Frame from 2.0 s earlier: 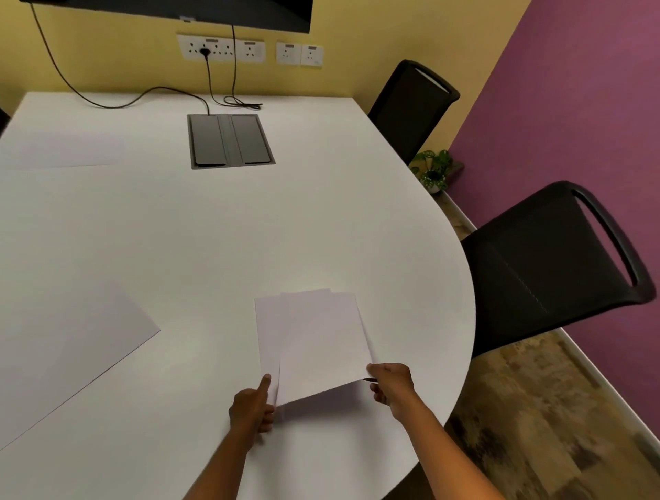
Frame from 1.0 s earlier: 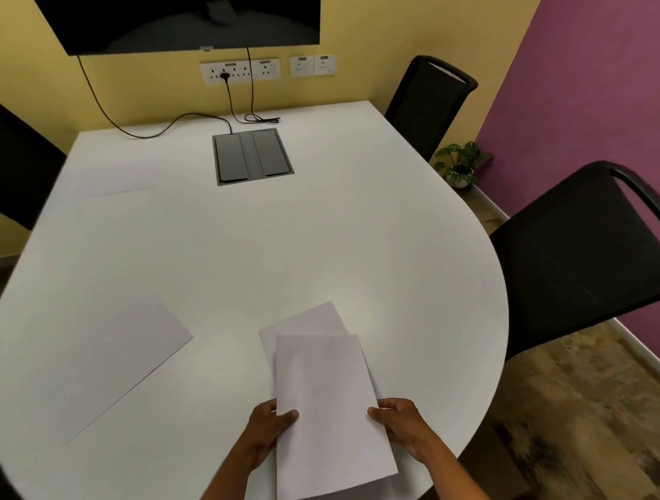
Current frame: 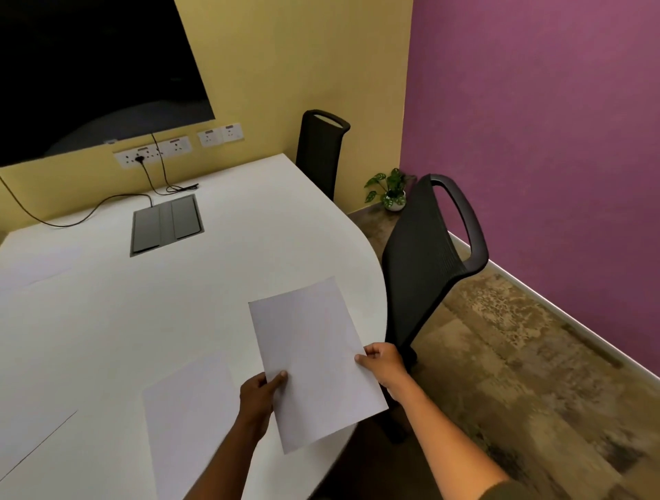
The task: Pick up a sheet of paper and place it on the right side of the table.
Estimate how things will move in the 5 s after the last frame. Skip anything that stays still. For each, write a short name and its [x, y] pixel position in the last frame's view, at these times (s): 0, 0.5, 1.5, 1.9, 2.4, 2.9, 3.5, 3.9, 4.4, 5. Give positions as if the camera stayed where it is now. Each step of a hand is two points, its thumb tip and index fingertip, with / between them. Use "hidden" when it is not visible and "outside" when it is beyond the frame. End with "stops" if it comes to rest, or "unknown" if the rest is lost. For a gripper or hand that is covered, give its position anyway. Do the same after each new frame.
white sheet of paper: [313, 361] [324, 314] [315, 281] [317, 292] [314, 299] [314, 300] [312, 298] [312, 297] [311, 295] [314, 292]
left hand: [286, 376]/[286, 376] [298, 322]/[298, 324] [304, 291]/[305, 294] [308, 301]/[310, 306] [308, 307]/[311, 313] [311, 309]/[313, 312] [306, 309]/[306, 312] [320, 307]/[302, 300] [313, 303]/[293, 297] [302, 304]/[276, 299]
right hand: [355, 359]/[358, 357] [356, 304]/[359, 306] [340, 255]/[339, 256] [334, 261]/[333, 264] [331, 270]/[329, 270] [330, 270]/[324, 265] [326, 275]/[320, 270] [326, 284]/[320, 276] [319, 280]/[315, 271] [302, 289]/[300, 274]

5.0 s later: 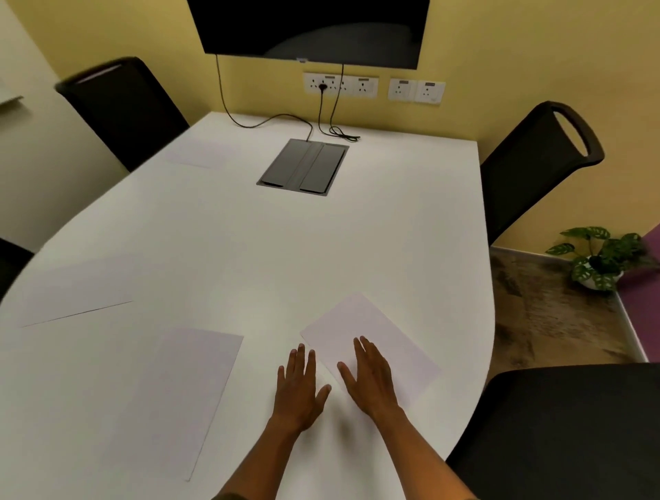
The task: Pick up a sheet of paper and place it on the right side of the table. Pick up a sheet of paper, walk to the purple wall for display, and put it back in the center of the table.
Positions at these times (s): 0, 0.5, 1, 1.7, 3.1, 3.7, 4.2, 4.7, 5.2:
white sheet of paper: [175, 400] [175, 400] [175, 400] [173, 391] [201, 383] [257, 377] outside hidden hidden
left hand: [329, 381]/[309, 348] [243, 432]/[217, 399] [163, 429]/[152, 391] [125, 441]/[119, 410] [144, 400]/[148, 393] [174, 403]/[179, 395] outside unknown
right hand: [342, 362]/[358, 337] [280, 411]/[298, 375] [195, 424]/[223, 384] [157, 438]/[194, 407] [206, 419]/[209, 418] [268, 454]/[271, 454] unknown

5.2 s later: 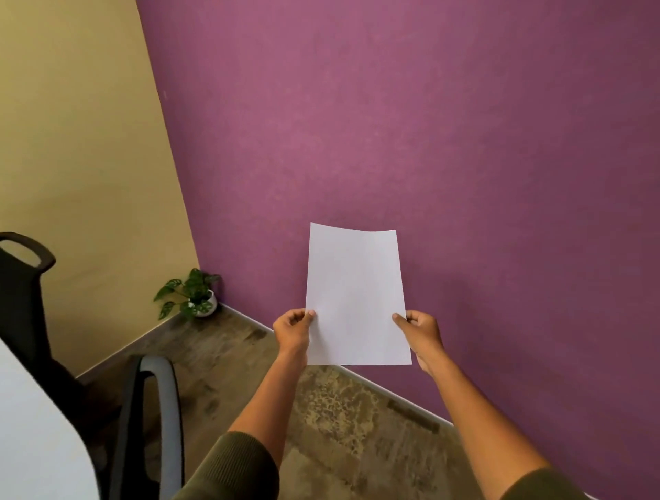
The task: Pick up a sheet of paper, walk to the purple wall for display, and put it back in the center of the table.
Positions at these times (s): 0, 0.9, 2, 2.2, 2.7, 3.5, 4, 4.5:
white sheet of paper: [357, 296] [234, 255] outside outside outside outside outside outside
left hand: [313, 313]/[312, 315] [209, 275]/[211, 276] outside outside outside outside outside outside
right hand: [394, 317]/[399, 327] [265, 258]/[265, 259] outside outside outside outside outside outside

